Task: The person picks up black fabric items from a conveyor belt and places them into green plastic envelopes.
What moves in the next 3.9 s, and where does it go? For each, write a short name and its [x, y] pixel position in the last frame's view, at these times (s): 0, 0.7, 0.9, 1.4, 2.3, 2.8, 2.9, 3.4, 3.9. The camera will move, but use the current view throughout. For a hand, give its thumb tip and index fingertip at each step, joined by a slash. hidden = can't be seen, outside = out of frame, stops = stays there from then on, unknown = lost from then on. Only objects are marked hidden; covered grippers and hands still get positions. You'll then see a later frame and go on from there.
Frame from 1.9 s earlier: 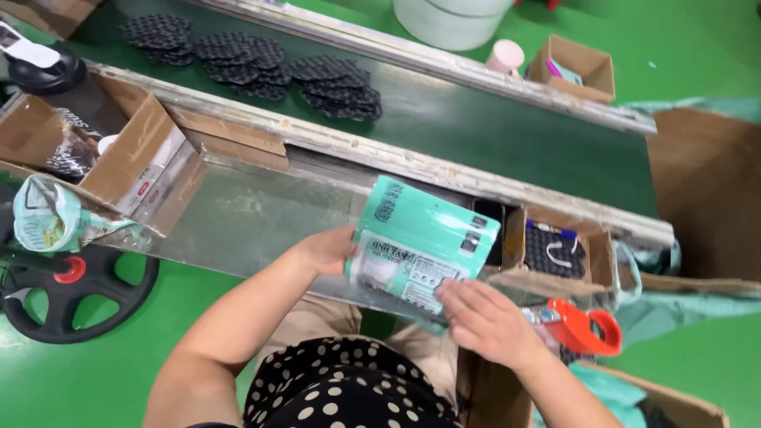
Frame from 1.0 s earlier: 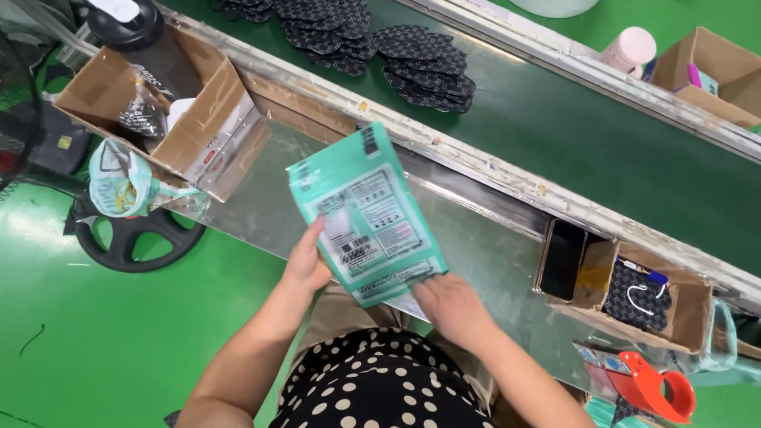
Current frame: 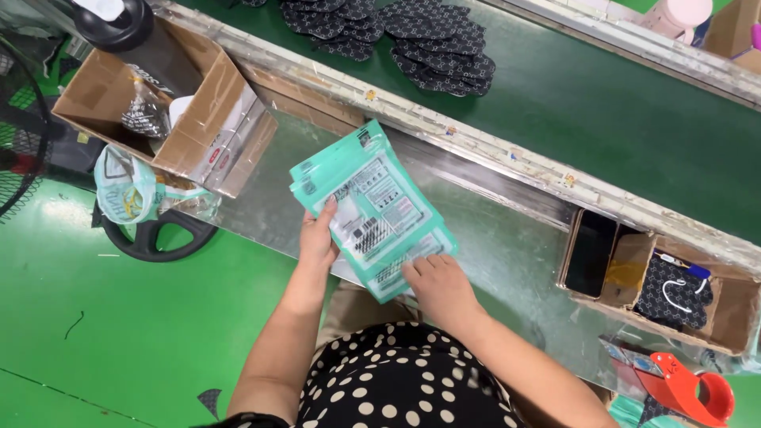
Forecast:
stack of green plastic envelopes: [372, 212] [317, 204] [344, 178] [357, 184] stops
green plastic envelope: hidden [464, 251] [477, 252] [496, 215] [504, 250] [550, 287] [524, 278] [459, 199] [516, 225]
left hand: [335, 203]/[334, 190] [288, 173]/[295, 162] [336, 145]/[333, 121] [455, 229]/[450, 179] [397, 195]/[495, 228] [505, 294]/[500, 217] [497, 276]/[497, 237] [428, 203]/[429, 196] [455, 214]/[473, 224]
right hand: [420, 285]/[411, 271] [468, 276]/[468, 266] [488, 277]/[488, 265] [534, 258]/[523, 253] [542, 257]/[533, 255] [526, 258]/[521, 244] [518, 249]/[511, 243] [616, 317]/[606, 322] [543, 350]/[582, 317]

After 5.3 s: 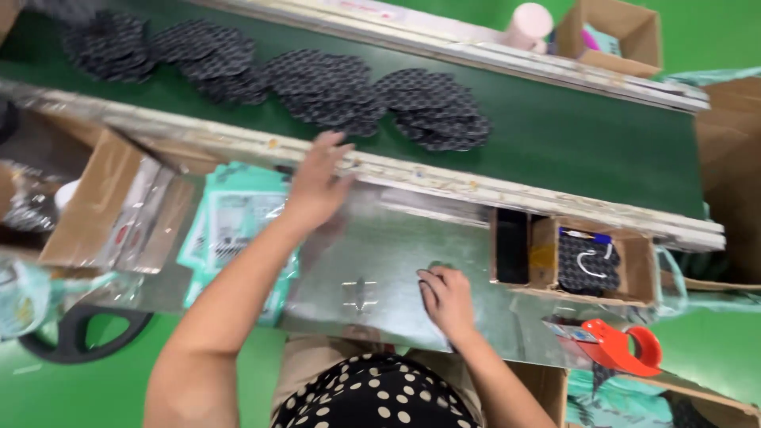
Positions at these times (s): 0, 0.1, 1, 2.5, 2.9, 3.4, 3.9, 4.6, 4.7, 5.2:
green plastic envelope: [238, 224] [238, 224] [238, 224] [265, 240] [329, 270] [363, 287] [387, 283] [426, 244] [523, 200] [647, 135]
bunch of black patterned masks: [434, 109] [434, 109] [418, 282] [405, 275] [416, 272] [386, 274] [380, 286] [422, 242] [533, 198] [641, 139]
bunch of black patterned masks: [327, 92] [327, 92] [327, 92] [327, 92] [327, 92] [327, 92] [327, 92] [327, 92] [327, 92] [477, 243]
left hand: [352, 178]/[348, 147] [415, 165]/[416, 118] [400, 309]/[395, 244] [289, 228]/[278, 222] [358, 290]/[376, 286] [367, 251]/[364, 254] [392, 259]/[385, 253] [403, 208]/[405, 194] [410, 158]/[408, 138] [421, 243]/[456, 233]
right hand: [423, 286]/[422, 273] [423, 283]/[424, 270] [413, 288]/[435, 247] [409, 300]/[404, 288] [388, 286]/[392, 273] [395, 291]/[388, 284] [414, 276]/[418, 262] [472, 261]/[466, 260] [523, 252]/[512, 243] [471, 258]/[513, 228]

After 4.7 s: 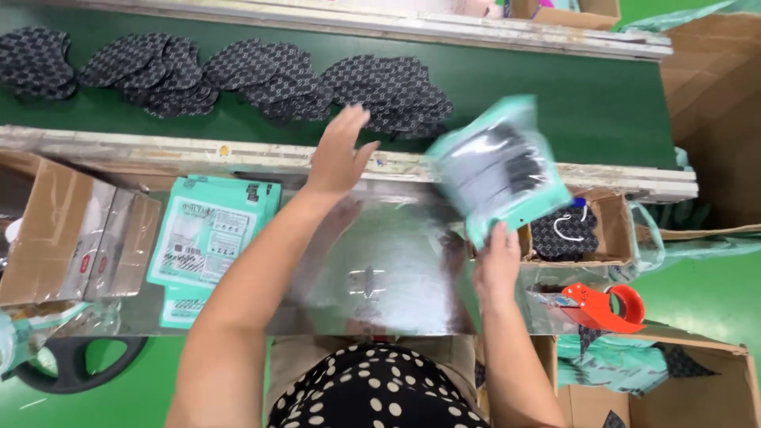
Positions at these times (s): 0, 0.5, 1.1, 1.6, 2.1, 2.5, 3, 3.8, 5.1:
green plastic envelope: [497, 170] [611, 87] [611, 87] [611, 87] [611, 87] [611, 87] [611, 87] [611, 87] hidden
green plastic envelope: [204, 235] [204, 235] [204, 235] [185, 253] [292, 235] [336, 281] [338, 275] [356, 278] [603, 114]
bunch of black patterned masks: [505, 166] [607, 91] [607, 91] [607, 91] [607, 91] [607, 91] [607, 91] [607, 91] hidden
bunch of black patterned masks: [390, 95] [439, 223] [388, 243] [390, 263] [394, 234] [379, 249] [348, 277] [349, 280] [602, 124]
bunch of black patterned masks: [268, 78] [268, 78] [268, 78] [268, 78] [268, 78] [268, 78] [268, 78] [268, 78] [383, 281]
left hand: [374, 142]/[369, 121] [396, 227]/[430, 213] [363, 259]/[362, 210] [234, 216]/[220, 205] [325, 261]/[331, 250] [338, 237]/[331, 221] [361, 237]/[355, 238] [365, 251]/[358, 246] [356, 271]/[360, 236]
right hand: [502, 223]/[491, 215] [449, 235]/[486, 201] [388, 274]/[388, 244] [404, 284]/[398, 272] [381, 252]/[378, 247] [368, 275]/[367, 255] [366, 279]/[359, 270] [385, 269]/[393, 269] [384, 287]/[384, 264]

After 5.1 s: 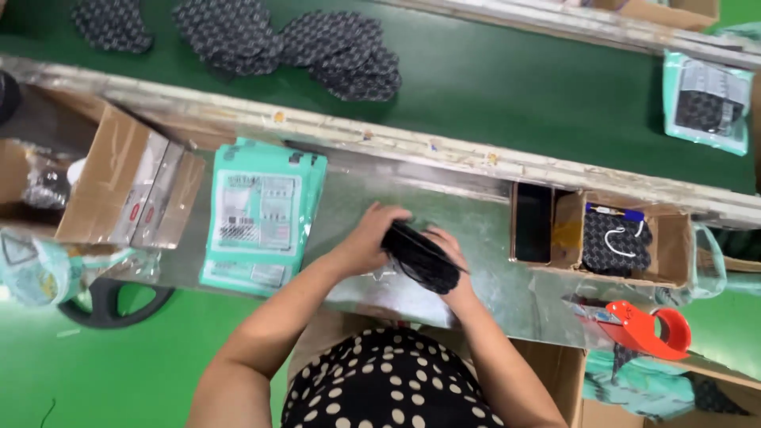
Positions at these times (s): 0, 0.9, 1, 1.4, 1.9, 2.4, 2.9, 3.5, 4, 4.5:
green plastic envelope: [258, 208] [258, 209] [262, 212] [267, 210] [340, 223] [364, 257] [384, 259] [387, 255] [403, 247] [564, 111]
bunch of black patterned masks: [421, 256] [426, 251] [420, 256] [428, 244] [434, 232] [392, 240] [376, 270] [378, 261] [396, 255] [579, 122]
left hand: [392, 243]/[402, 207] [306, 182]/[307, 173] [286, 169]/[278, 155] [291, 181]/[283, 176] [386, 262]/[404, 256] [377, 211]/[378, 210] [394, 236]/[387, 230] [392, 224]/[389, 222] [407, 238]/[398, 228] [377, 104]/[346, 39]
right hand: [418, 262]/[422, 239] [428, 263]/[422, 246] [425, 269]/[419, 251] [445, 273]/[436, 256] [409, 257]/[406, 246] [413, 255]/[411, 255] [414, 254]/[424, 247] [416, 258]/[426, 255] [418, 246]/[422, 245] [502, 220]/[494, 206]

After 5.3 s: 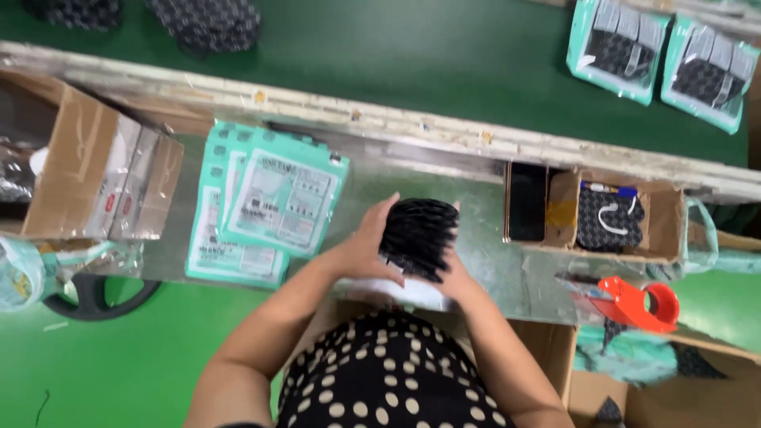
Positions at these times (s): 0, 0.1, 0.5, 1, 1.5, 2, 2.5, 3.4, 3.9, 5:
green plastic envelope: [285, 193] [285, 193] [292, 205] [311, 205] [370, 243] [378, 277] [402, 279] [459, 177] [703, 117] [703, 117]
bunch of black patterned masks: [419, 238] [411, 247] [433, 247] [430, 238] [435, 231] [389, 267] [392, 279] [453, 167] [704, 127] [704, 127]
bunch of black patterned masks: [204, 23] [204, 23] [204, 23] [204, 23] [204, 23] [204, 23] [204, 23] [204, 23] [418, 133] [450, 211]
single black patterned mask: hidden hidden hidden hidden hidden hidden hidden hidden [374, 56] [388, 50]
left hand: [400, 279]/[392, 195] [398, 263]/[389, 193] [319, 166]/[311, 152] [337, 203]/[341, 196] [392, 236]/[385, 201] [411, 236]/[409, 234] [406, 242]/[404, 239] [369, 136]/[369, 116] [397, 145]/[417, 133] [383, 65]/[376, 58]
right hand: [401, 275]/[403, 231] [402, 274]/[412, 227] [426, 249]/[432, 218] [420, 252]/[423, 229] [403, 246]/[406, 227] [381, 270]/[385, 255] [415, 246]/[415, 236] [468, 210]/[466, 210] [456, 209]/[509, 175] [439, 227]/[445, 211]

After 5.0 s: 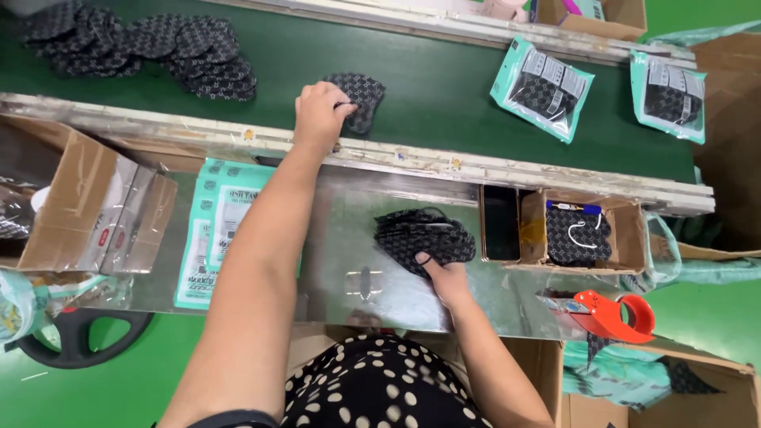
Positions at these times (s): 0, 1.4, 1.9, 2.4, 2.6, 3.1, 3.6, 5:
green plastic envelope: [238, 216] [238, 216] [254, 241] [258, 253] [310, 249] [314, 280] [333, 308] [384, 243]
green plastic envelope: hidden hidden hidden [276, 229] [321, 214] stops
bunch of black patterned masks: [424, 239] [377, 282] [401, 271] [395, 273] [403, 253] [397, 261] [350, 308] [377, 241]
left hand: [353, 112]/[346, 106] [362, 316]/[357, 241] [266, 202]/[260, 186] [288, 240]/[294, 235] [330, 280]/[340, 272] [359, 270]/[363, 248] [378, 267]/[375, 267] [342, 209]/[339, 191]
right hand: [418, 257]/[423, 241] [383, 299]/[390, 254] [409, 283]/[403, 271] [391, 291]/[386, 268] [384, 270]/[387, 259] [375, 285]/[376, 267] [365, 305]/[360, 297] [429, 244]/[428, 242]

